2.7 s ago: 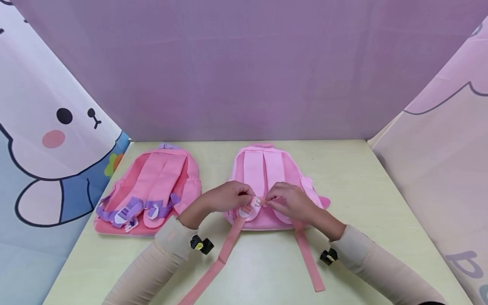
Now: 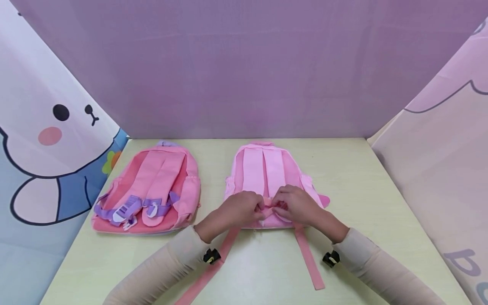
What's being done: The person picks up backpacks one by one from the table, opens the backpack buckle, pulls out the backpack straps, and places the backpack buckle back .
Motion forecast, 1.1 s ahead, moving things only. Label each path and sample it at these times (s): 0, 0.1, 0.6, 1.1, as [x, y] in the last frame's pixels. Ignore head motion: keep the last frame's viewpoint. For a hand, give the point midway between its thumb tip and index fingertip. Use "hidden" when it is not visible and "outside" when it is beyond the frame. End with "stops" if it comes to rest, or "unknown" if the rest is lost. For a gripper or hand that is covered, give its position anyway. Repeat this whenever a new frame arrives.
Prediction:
left hand: [262, 216] [263, 217] [264, 217] [258, 207]

